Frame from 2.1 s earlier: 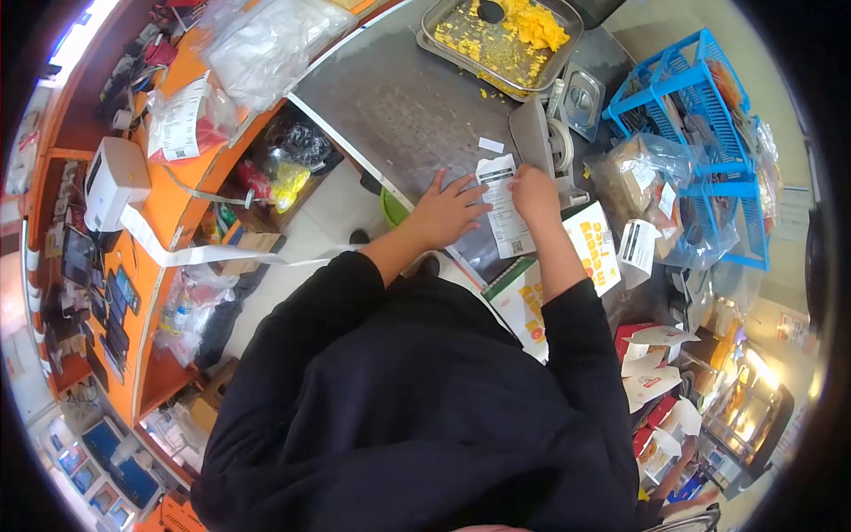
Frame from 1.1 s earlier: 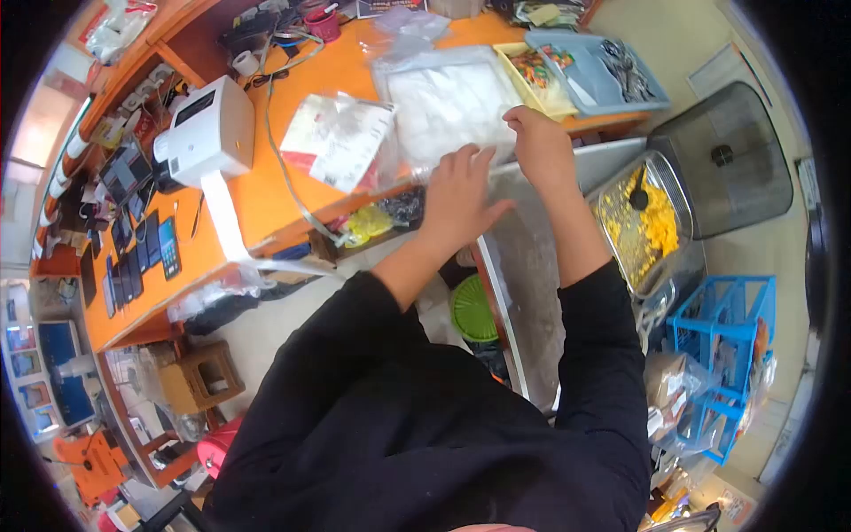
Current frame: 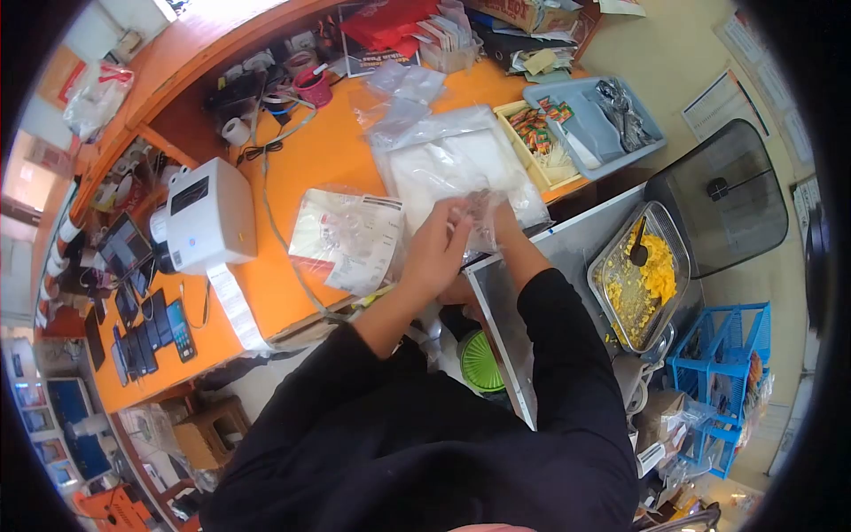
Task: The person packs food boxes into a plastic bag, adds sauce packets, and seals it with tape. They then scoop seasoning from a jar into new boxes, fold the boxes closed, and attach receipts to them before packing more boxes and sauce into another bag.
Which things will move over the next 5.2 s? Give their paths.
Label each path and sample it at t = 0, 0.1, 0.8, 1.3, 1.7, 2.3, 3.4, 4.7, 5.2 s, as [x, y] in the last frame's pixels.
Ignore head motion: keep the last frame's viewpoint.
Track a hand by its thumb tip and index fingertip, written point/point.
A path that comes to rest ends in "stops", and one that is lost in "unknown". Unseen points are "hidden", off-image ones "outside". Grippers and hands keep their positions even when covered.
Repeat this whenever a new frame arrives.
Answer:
clear plastic carrier bag: [455, 180] [455, 210] [392, 374] [203, 341] [229, 325] [224, 330] [185, 318] [572, 336] [549, 311]
left hand: [466, 224]/[459, 207] [458, 251]/[455, 234] [336, 463]/[343, 412] [155, 370]/[166, 357] [204, 367]/[206, 365] [198, 363]/[202, 359] [144, 330]/[140, 325] [540, 353]/[547, 338] [519, 304]/[521, 290]
right hand: [473, 202]/[470, 203] [479, 202]/[476, 201] [367, 335]/[362, 337] [144, 289]/[145, 286] [118, 284]/[111, 268] [124, 302]/[127, 295] [155, 317]/[145, 308] [492, 392]/[484, 377] [588, 140]/[584, 135]

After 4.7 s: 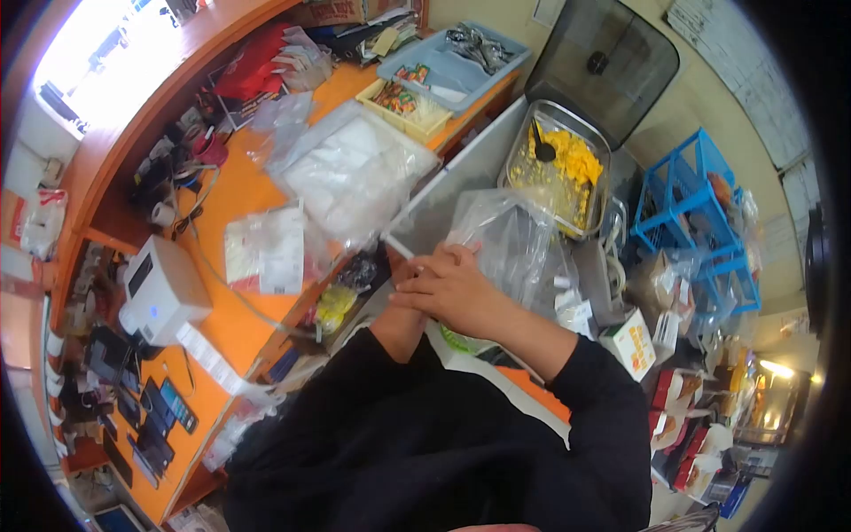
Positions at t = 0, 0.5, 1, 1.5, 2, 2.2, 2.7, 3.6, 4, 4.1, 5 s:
clear plastic carrier bag: [508, 246] [477, 225] [481, 228] [480, 219] [486, 239] [472, 240] [473, 235] [536, 236] [553, 253] [556, 256] [537, 252]
white and green food box with orange lettering: hidden hidden hidden hidden [621, 384] [621, 384] [602, 380] [501, 264] [566, 264] [569, 267] [550, 260]
small clear plastic sleeve: [448, 94] [448, 94] [431, 92] [441, 72] [483, 226] [467, 253] [468, 248] hidden hidden hidden hidden
left hand: [471, 266]/[472, 251] [444, 242]/[441, 230] [439, 253]/[441, 242] [436, 230]/[438, 223] [444, 222]/[445, 235] [452, 224]/[445, 228] [453, 210]/[437, 198] [481, 229]/[484, 192] [515, 211]/[505, 168] [523, 211]/[513, 169] [505, 224]/[505, 193]
right hand: [426, 312]/[406, 297] [438, 78]/[433, 77] [436, 98]/[441, 95] [459, 70]/[459, 72] [494, 259]/[493, 242] [590, 294]/[600, 274] [601, 412]/[620, 364] [492, 290]/[479, 245] [622, 340]/[651, 301] [619, 365]/[653, 316] [634, 364]/[666, 301]

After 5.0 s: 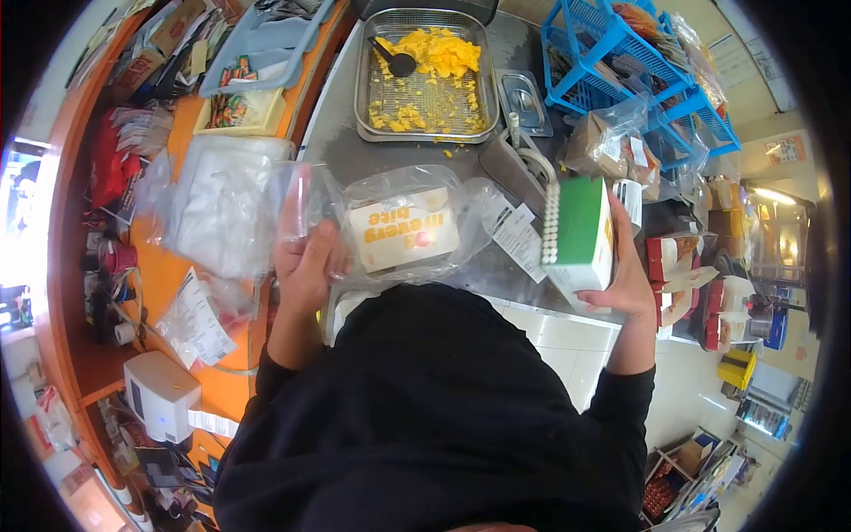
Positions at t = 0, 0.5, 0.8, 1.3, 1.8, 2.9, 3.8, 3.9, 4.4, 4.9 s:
white printed receipt with QR code: [516, 237] [516, 237] [516, 237] [516, 237] [516, 237] [511, 238] [467, 243] stops
clear plastic carrier bag: [386, 226] [352, 229] [380, 231] [396, 211] [417, 223] [408, 204] [425, 197] [423, 194] [414, 191] [416, 191]
white and green food box with orange lettering: [581, 237] [388, 230] [400, 226] [397, 224] [415, 227] [409, 203] [422, 179] [421, 178] [419, 206] [419, 217]
left hand: [323, 224]/[314, 181] [300, 249]/[299, 199] [321, 238]/[315, 193] [404, 289]/[349, 172] [425, 210]/[422, 197] [395, 186]/[390, 177] [460, 218]/[445, 198] [457, 214]/[441, 199] [452, 213]/[437, 211] [452, 214]/[435, 211]
right hand: [583, 297]/[608, 195] [414, 258]/[381, 183] [444, 215]/[465, 169] [404, 196]/[415, 176] [474, 236]/[479, 198] [524, 247]/[535, 248] [470, 260]/[498, 224] [483, 257]/[502, 225] [566, 181]/[570, 186] [579, 214]/[579, 215]

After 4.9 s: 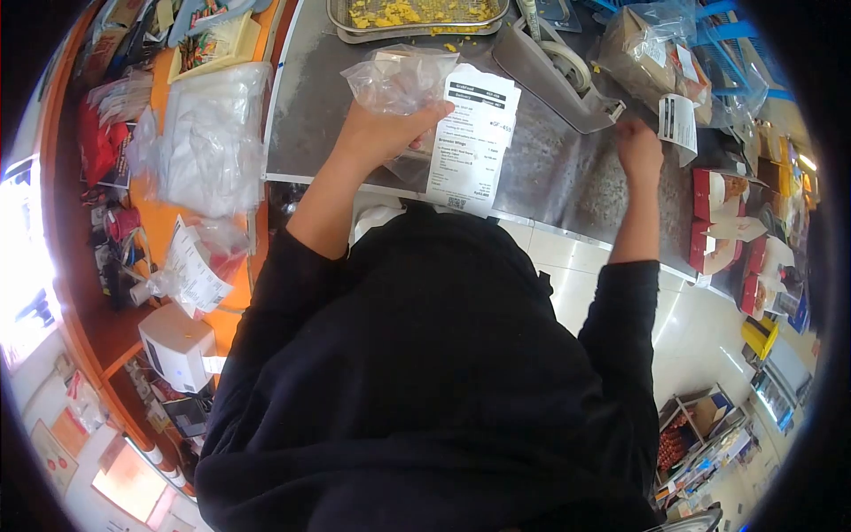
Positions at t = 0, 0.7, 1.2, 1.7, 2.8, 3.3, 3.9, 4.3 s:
white printed receipt with QR code: [472, 141] [469, 149] [355, 151] [304, 149] [333, 152] [355, 151] [358, 95] [382, 123]
clear plastic carrier bag: [399, 86] [414, 95] [313, 129] [269, 125] [295, 122] [317, 121] [358, 123] [347, 118]
white and green food box with orange lettering: [415, 120] [417, 77] [319, 108] [272, 116] [291, 112] [302, 111] [337, 93] [323, 100]
strip of clear tape: [605, 109] [433, 88] [369, 104] hidden hidden hidden hidden hidden
left hand: [448, 111]/[428, 109] [445, 112]/[429, 105] [330, 139]/[325, 126] [288, 139]/[283, 127] [303, 131]/[303, 115] [309, 123]/[310, 115] [324, 121]/[319, 115] [332, 121]/[331, 119]
right hand: [618, 125]/[618, 126] [480, 82]/[506, 55] [386, 84]/[387, 81] [203, 61]/[202, 55] [297, 29]/[306, 18] [331, 92]/[336, 85] [360, 111]/[356, 105] [356, 103]/[358, 95]

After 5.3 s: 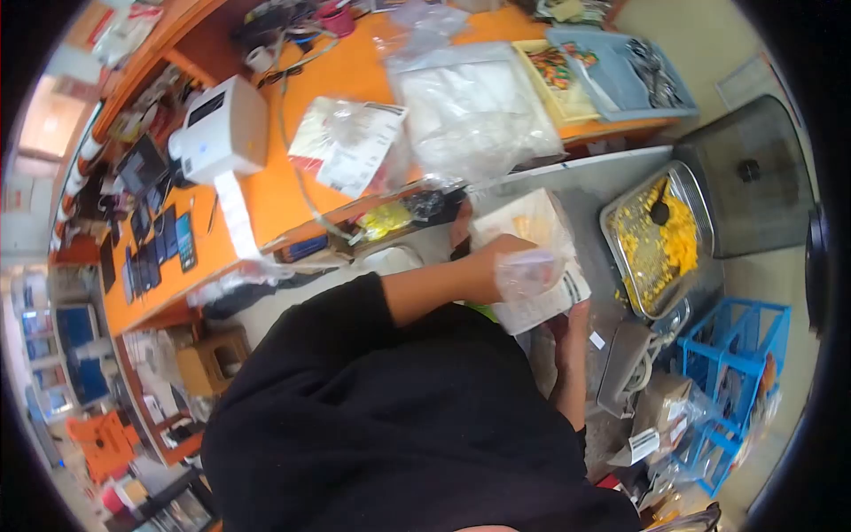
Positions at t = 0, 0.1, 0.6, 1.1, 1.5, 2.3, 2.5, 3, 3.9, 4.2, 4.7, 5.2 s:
white printed receipt with QR code: [545, 301] [505, 286] [281, 209] [279, 128] stops
clear plastic carrier bag: [525, 259] [471, 249] [283, 190] [286, 115] [299, 138] stops
white and green food box with orange lettering: [521, 237] [470, 229] [283, 182] [291, 107] [304, 126] hidden hidden hidden hidden hidden hidden hidden
long grey-green strip: [299, 180] [299, 180] [299, 180] [299, 180] [287, 248] outside outside outside [171, 484] [157, 477] hidden hidden
left hand: [537, 282]/[541, 270] [481, 263]/[477, 255] [220, 174]/[227, 179] [254, 157]/[253, 155] [288, 215]/[282, 214] outside outside outside/[228, 528] [177, 478]/[179, 477] [167, 469]/[171, 473] [251, 504]/[256, 502] [308, 495]/[304, 490]
right hand: [585, 299]/[568, 282] [549, 287]/[525, 270] [520, 264]/[502, 253] [563, 288]/[547, 277] [548, 350]/[536, 329] [266, 528]/[255, 519] outside/[257, 531] outside [197, 461]/[197, 458] [261, 488]/[263, 484] [299, 529]/[302, 525] outside

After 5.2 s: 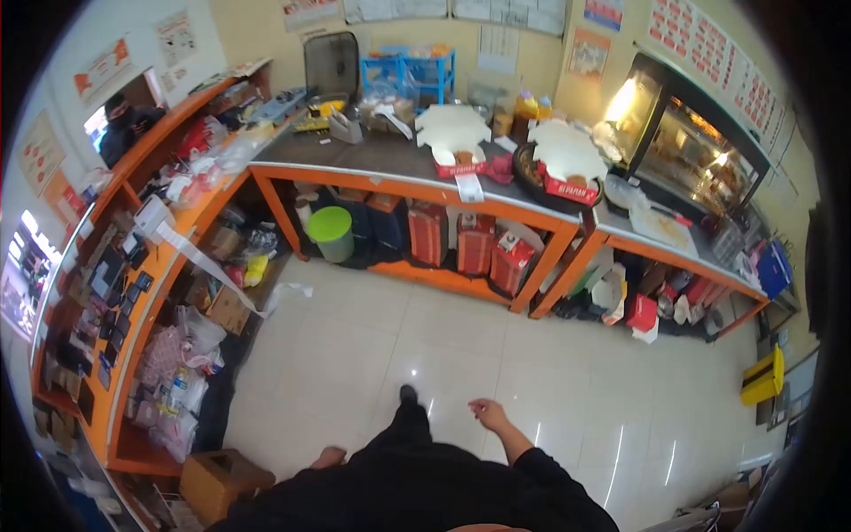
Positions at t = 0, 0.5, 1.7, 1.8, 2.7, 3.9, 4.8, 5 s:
white gofood delivery receipt: [469, 188] [469, 188] [446, 87] [441, 81] [374, 125] [367, 170] [368, 142] [376, 137]
pouch of orange sauce: hidden hidden hidden hidden hidden [364, 61] [450, 124] [452, 126]
pouch of orange sauce: hidden hidden hidden hidden hidden [373, 65] [464, 120] [478, 115]
left hand: [348, 454]/[342, 456] [420, 222]/[420, 232] [423, 61]/[431, 62] [415, 57]/[424, 57] [359, 107]/[363, 108] [351, 153]/[353, 154] [361, 128]/[364, 130] [371, 122]/[374, 124]
right hand: [471, 407]/[469, 404] [493, 237]/[490, 234] [470, 102]/[479, 95] [484, 133]/[489, 133] [408, 70]/[408, 71] [377, 62]/[378, 61] [469, 115]/[470, 118] [487, 111]/[487, 111]

